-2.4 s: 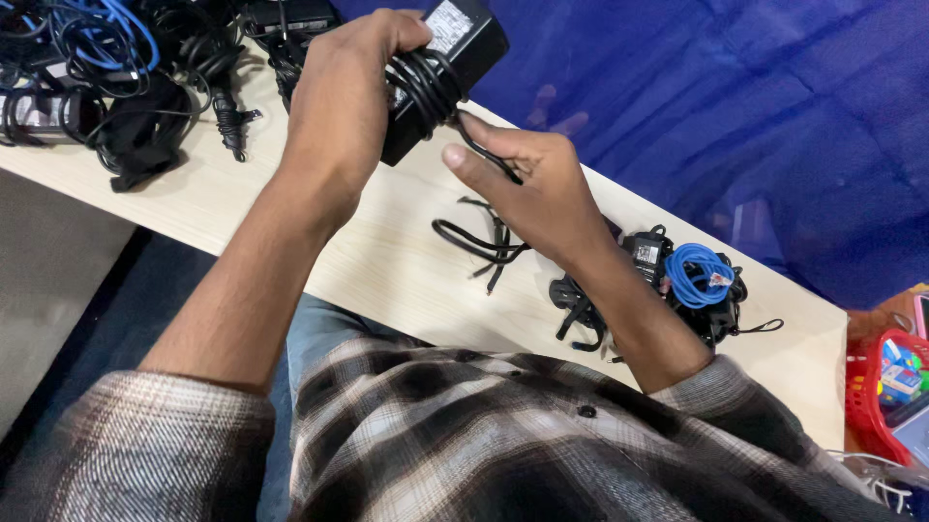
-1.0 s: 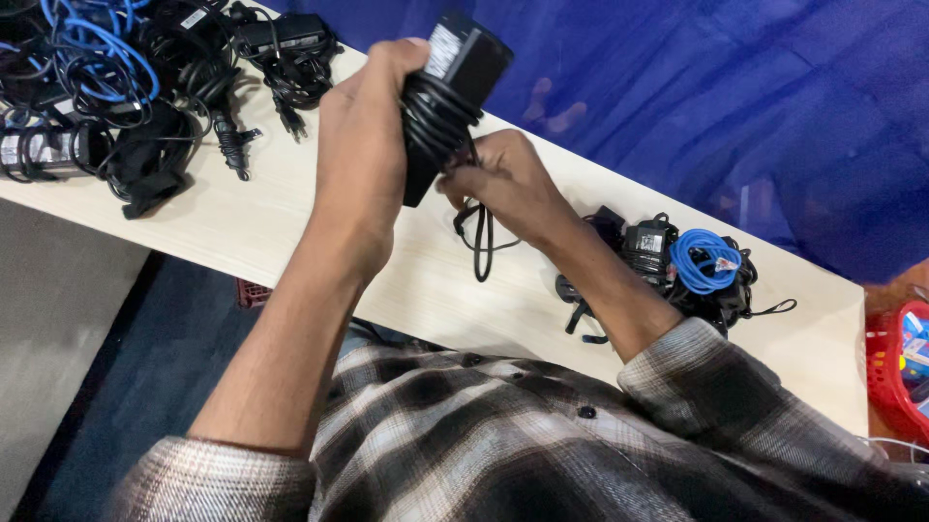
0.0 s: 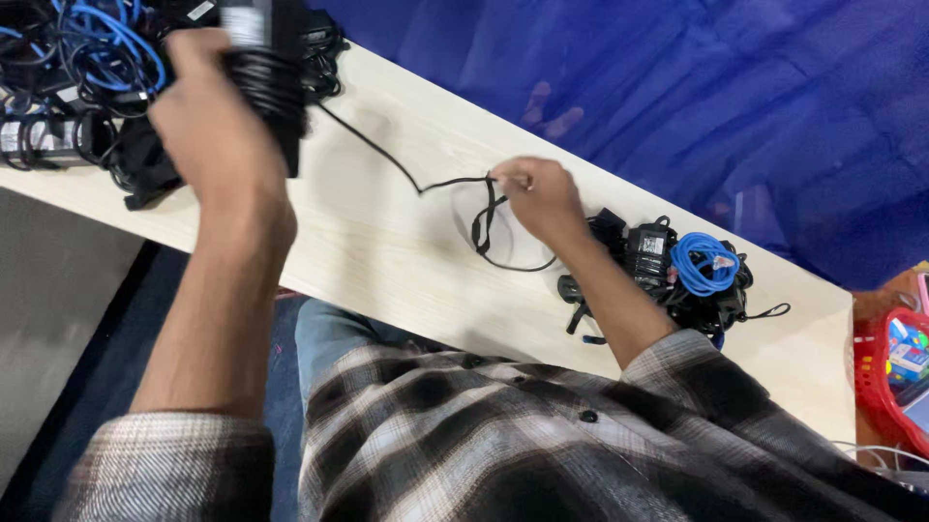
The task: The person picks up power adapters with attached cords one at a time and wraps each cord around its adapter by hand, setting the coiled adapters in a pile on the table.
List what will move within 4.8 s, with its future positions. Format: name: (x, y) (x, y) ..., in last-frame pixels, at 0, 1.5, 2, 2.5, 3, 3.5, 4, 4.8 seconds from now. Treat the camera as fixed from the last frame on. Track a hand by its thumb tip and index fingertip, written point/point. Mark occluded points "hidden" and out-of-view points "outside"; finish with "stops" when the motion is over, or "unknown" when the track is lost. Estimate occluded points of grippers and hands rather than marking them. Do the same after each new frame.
black power adapter with large white label: (264, 80) (421, 179) (485, 254) (476, 229) (470, 208) (455, 205) (442, 192) (418, 198)
left hand: (209, 36)/(274, 67) (406, 151)/(384, 196) (469, 203)/(463, 235) (443, 184)/(456, 236) (458, 156)/(451, 233) (428, 147)/(444, 223) (404, 146)/(413, 206) (397, 163)/(382, 198)
right hand: (501, 179)/(492, 174) (450, 239)/(450, 255) (473, 154)/(455, 172) (461, 160)/(446, 176) (479, 204)/(482, 224) (473, 201)/(469, 219) (468, 218)/(478, 225) (436, 256)/(446, 256)

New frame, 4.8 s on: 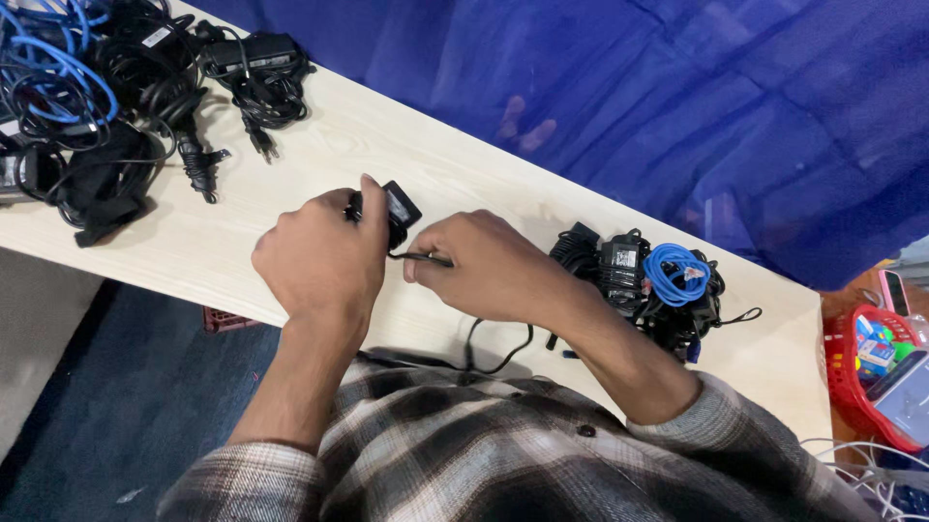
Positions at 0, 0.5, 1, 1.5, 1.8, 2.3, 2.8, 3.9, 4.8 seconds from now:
black power adapter with large white label: (389, 215) (447, 261) (483, 284) (464, 263) (457, 257) (432, 253) (431, 253) (361, 187) (468, 163)
left hand: (367, 181)/(353, 215) (424, 195)/(410, 244) (478, 233)/(454, 291) (443, 212)/(443, 276) (425, 206)/(435, 277) (393, 213)/(398, 277) (405, 209)/(392, 273) (340, 153)/(323, 213) (440, 120)/(439, 164)
right hand: (408, 273)/(419, 272) (434, 235)/(441, 221) (455, 233)/(458, 230) (431, 210)/(422, 232) (439, 223)/(436, 245) (438, 265)/(436, 277) (444, 273)/(432, 284) (401, 255)/(406, 255) (475, 190)/(470, 189)

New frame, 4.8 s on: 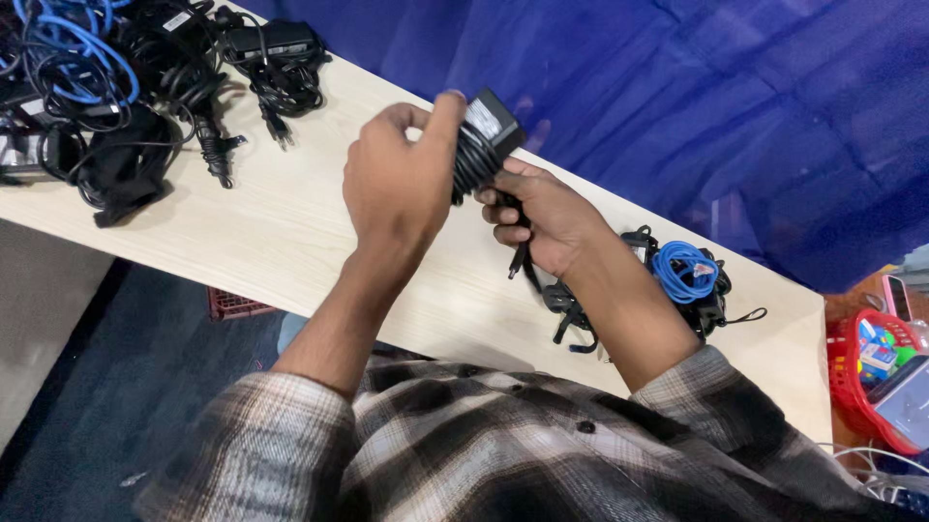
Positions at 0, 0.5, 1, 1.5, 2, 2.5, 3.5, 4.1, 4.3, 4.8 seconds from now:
black power adapter with large white label: (478, 145) (459, 125) (457, 133) (430, 127) (455, 126) (473, 118) (497, 132) (520, 129) (520, 144) (554, 227)
left hand: (453, 97)/(449, 145) (465, 95)/(439, 131) (471, 100)/(464, 123) (442, 85)/(438, 113) (448, 89)/(451, 100) (484, 104)/(453, 70) (516, 129)/(494, 127) (496, 90)/(483, 100) (491, 114)/(482, 126) (538, 211)/(527, 184)
right hand: (484, 174)/(479, 173) (496, 159)/(484, 172) (519, 136)/(513, 138) (469, 135)/(472, 131) (500, 106)/(498, 79) (504, 130)/(506, 97) (519, 134)/(502, 132) (549, 105)/(519, 132) (559, 124)/(532, 146) (561, 212)/(549, 233)

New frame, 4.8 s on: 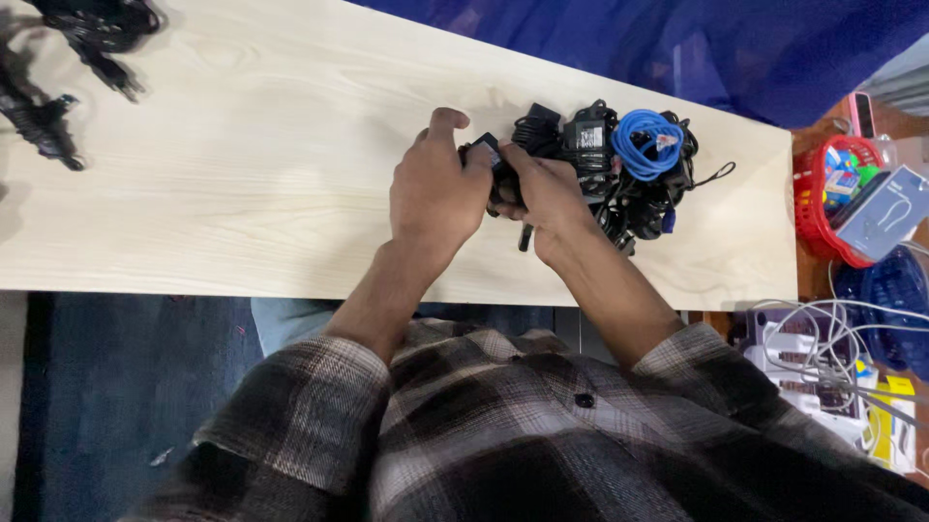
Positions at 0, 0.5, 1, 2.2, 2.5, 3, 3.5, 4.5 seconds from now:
black power adapter with large white label: (493, 171) (492, 169) (487, 150) (519, 184) stops
black power adapter with narrow label and strap: hidden hidden hidden outside (59, 173) (351, 224) (392, 209) (422, 148)
small bundled black cable: (46, 130) (46, 130) (46, 130) (46, 130) (78, 148) (102, 156) stops
left hand: (475, 151)/(457, 118) (504, 189)/(473, 155) (488, 177)/(457, 128) outside (98, 191)/(63, 225) (294, 176)/(298, 208) (367, 157)/(376, 166) (437, 94)/(419, 123)
right hand: (505, 143)/(496, 170) (528, 153)/(522, 145) (522, 166)/(513, 162) (385, 220)/(375, 221) (381, 218)/(372, 219) (368, 198)/(363, 221) (410, 159)/(378, 182) (454, 101)/(436, 122)

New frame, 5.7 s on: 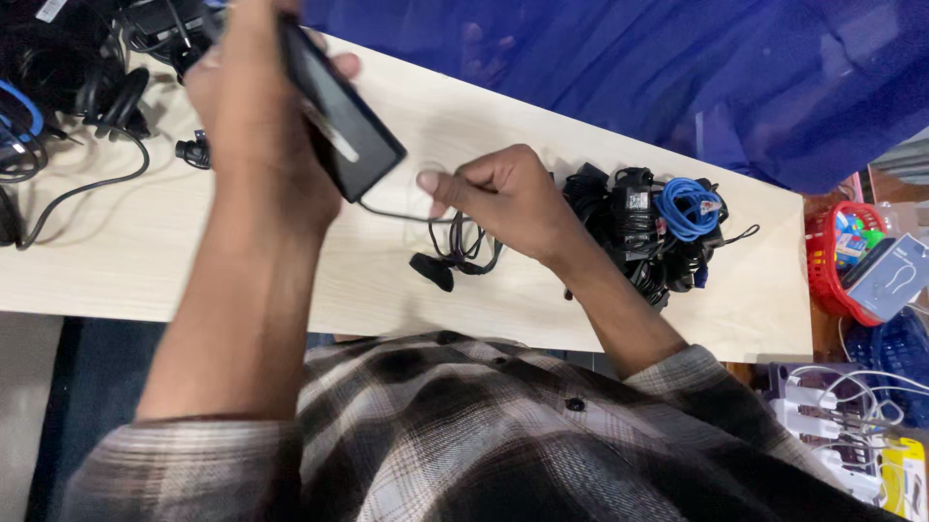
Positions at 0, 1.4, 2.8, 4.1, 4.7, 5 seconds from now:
black power adapter with narrow label and strap: (334, 116) (410, 118) (451, 131) (427, 143) (396, 106) (485, 173)
left hand: outside/(292, 11) (361, 60)/(360, 132) (437, 47)/(411, 103) (393, 87)/(402, 112) (376, 39)/(353, 94) (478, 96)/(439, 142)
right hand: (430, 178)/(433, 211) (428, 165)/(443, 200) (441, 208)/(442, 208) (440, 154)/(436, 193) (414, 195)/(418, 195) (497, 161)/(500, 131)

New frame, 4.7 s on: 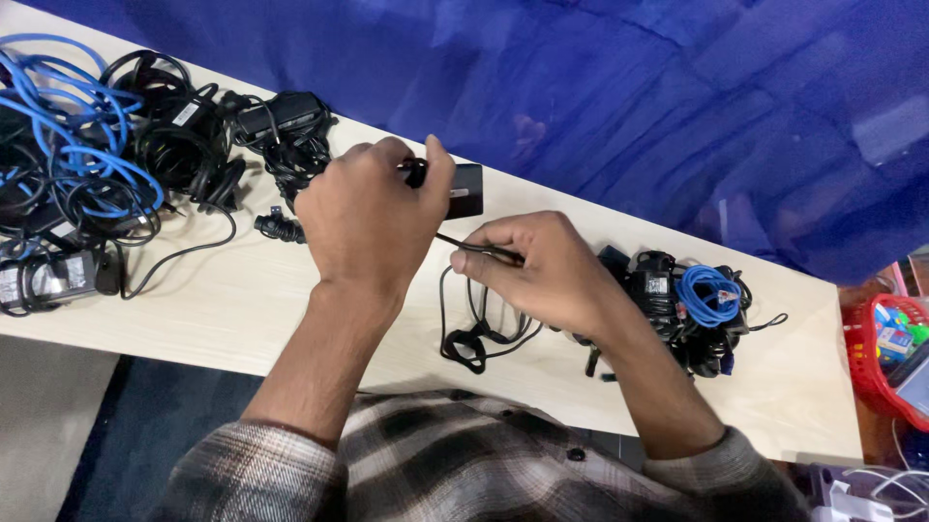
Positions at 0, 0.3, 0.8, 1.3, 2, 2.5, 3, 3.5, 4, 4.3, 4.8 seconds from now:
black power adapter with narrow label and strap: (447, 188) (520, 246) (550, 238) (497, 193) (469, 197) (469, 190) (420, 228) (506, 263) (462, 183) (465, 203) (507, 239)
left hand: (436, 139)/(412, 177) (517, 185)/(481, 219) (576, 189)/(515, 252) (464, 146)/(473, 173) (452, 138)/(443, 150) (452, 142)/(431, 154) (410, 185)/(380, 216) (513, 206)/(495, 224) (428, 139)/(429, 167) (466, 166)/(451, 166) (535, 196)/(513, 216)
right hand: (457, 262)/(459, 261) (530, 236)/(534, 211) (554, 164)/(537, 183) (509, 235)/(513, 233) (467, 240)/(453, 252) (460, 222)/(443, 249) (435, 277)/(429, 263) (521, 217)/(525, 208) (454, 237)/(446, 242) (469, 250)/(477, 249) (524, 191)/(514, 195)

